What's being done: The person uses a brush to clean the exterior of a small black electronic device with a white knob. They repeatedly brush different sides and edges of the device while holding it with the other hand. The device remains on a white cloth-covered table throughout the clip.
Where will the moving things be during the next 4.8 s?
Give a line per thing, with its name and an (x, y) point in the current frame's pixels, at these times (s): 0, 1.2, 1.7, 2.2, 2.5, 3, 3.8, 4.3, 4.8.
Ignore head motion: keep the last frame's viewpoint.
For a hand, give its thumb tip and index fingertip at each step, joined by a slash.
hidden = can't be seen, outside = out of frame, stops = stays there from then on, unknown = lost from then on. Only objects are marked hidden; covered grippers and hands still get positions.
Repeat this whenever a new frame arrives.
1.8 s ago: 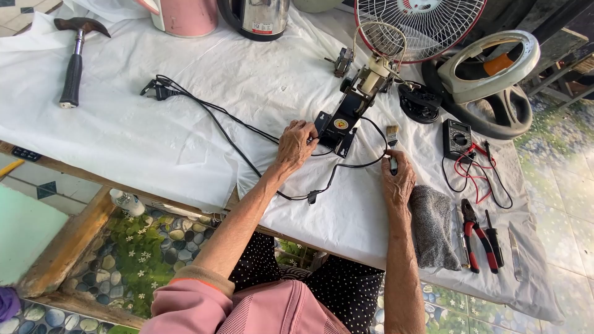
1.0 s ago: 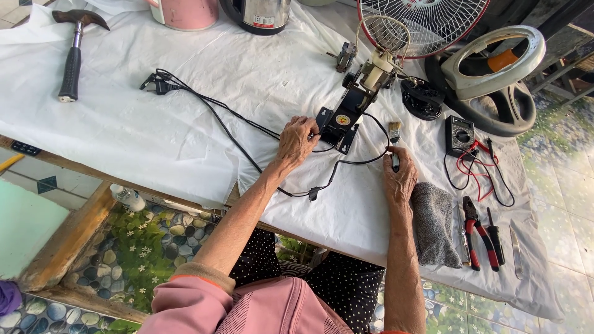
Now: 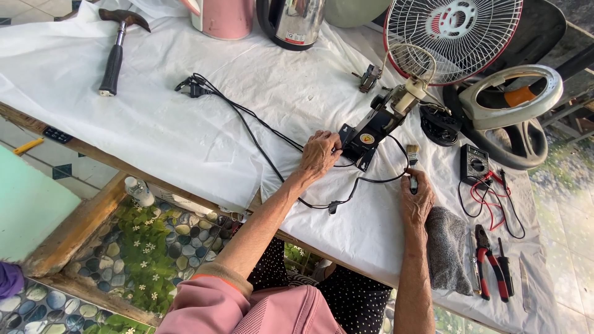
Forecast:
black fan base with white knob and cord: (376, 128) (375, 124) (367, 118) (363, 117) (363, 117) (358, 120) stops
paintbrush with grey handle: (413, 167) (413, 164) (434, 120) (422, 134) (423, 135) (436, 128) (404, 131) (404, 115) (399, 114)
left hand: (341, 152)/(336, 148) (365, 151)/(357, 125) (354, 142)/(351, 121) (354, 140)/(353, 114) (352, 140)/(349, 119) (353, 144)/(343, 109) (349, 145)/(344, 116) stops
right hand: (404, 177)/(407, 170) (405, 175)/(407, 166) (457, 122)/(443, 123) (439, 131)/(430, 132) (442, 133)/(433, 135) (468, 138)/(456, 138) (410, 150)/(402, 151) (404, 131)/(401, 129) (403, 129)/(398, 128)

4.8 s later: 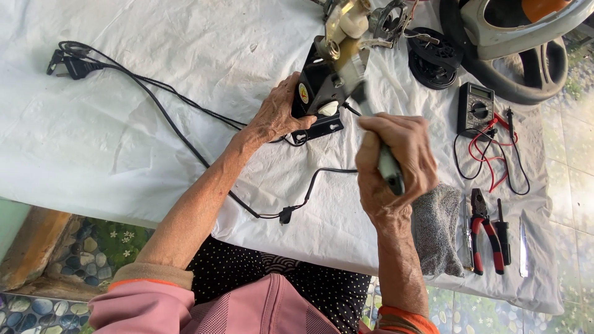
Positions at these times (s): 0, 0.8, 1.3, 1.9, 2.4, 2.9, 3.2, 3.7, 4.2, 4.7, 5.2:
black fan base with white knob and cord: (324, 87) (327, 85) (329, 84) (329, 83) (330, 82) (335, 77) (336, 76) (336, 77) (327, 80) stops
paintbrush with grey handle: (364, 102) (413, 117) (381, 121) (396, 129) (387, 124) (395, 117) (392, 118) (399, 115) (389, 116) stops
right hand: (371, 129)/(364, 125) (430, 131)/(421, 129) (390, 143)/(383, 141) (413, 132)/(405, 130) (406, 124)/(394, 123) (423, 119)/(408, 123) (417, 116)/(404, 121) (426, 116)/(413, 116) (415, 115)/(404, 115) stops

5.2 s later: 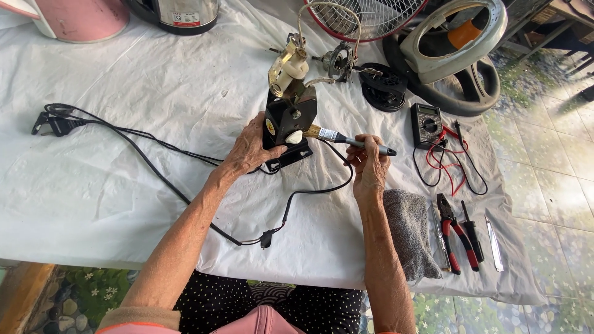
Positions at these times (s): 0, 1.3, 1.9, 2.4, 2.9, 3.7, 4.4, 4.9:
black fan base with white knob and cord: (289, 116) (279, 121) stops
right hand: (370, 136)/(359, 137) (380, 140)/(365, 137) (362, 143)/(351, 142) (360, 141)/(350, 141) (357, 142)/(348, 142) (358, 140)/(349, 140) (360, 141)/(351, 140) (364, 141)/(351, 143)

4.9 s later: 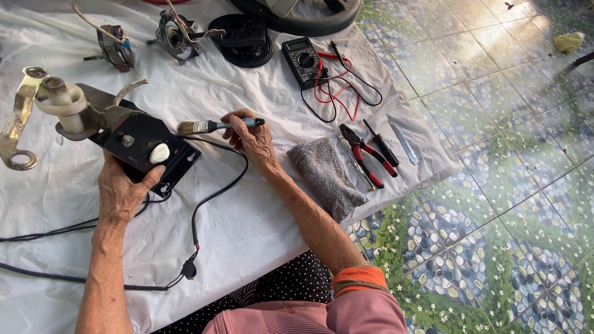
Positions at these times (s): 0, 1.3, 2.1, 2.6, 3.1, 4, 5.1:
right hand: (232, 116)/(223, 123) (229, 116)/(223, 119) (230, 115)/(224, 118) (229, 114)/(223, 123) (228, 112)/(223, 126) (244, 106)/(232, 117) (237, 110)/(227, 120)

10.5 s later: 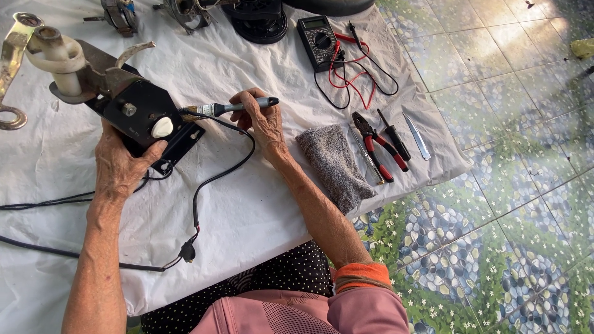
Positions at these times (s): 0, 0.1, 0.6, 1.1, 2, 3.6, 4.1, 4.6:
black fan base with white knob and cord: (137, 110) (137, 110) (138, 111) (137, 109) (142, 106) hidden hidden (146, 130)
paintbrush with grey handle: (228, 108) (229, 108) (229, 108) (238, 96) (230, 106) (231, 107) (261, 97) (217, 105)
right hand: (242, 92)/(232, 105) (242, 93)/(232, 105) (242, 95)/(234, 106) (260, 82)/(248, 88) (242, 91)/(235, 101) (251, 89)/(235, 99) (251, 97)/(237, 105) (235, 91)/(226, 97)

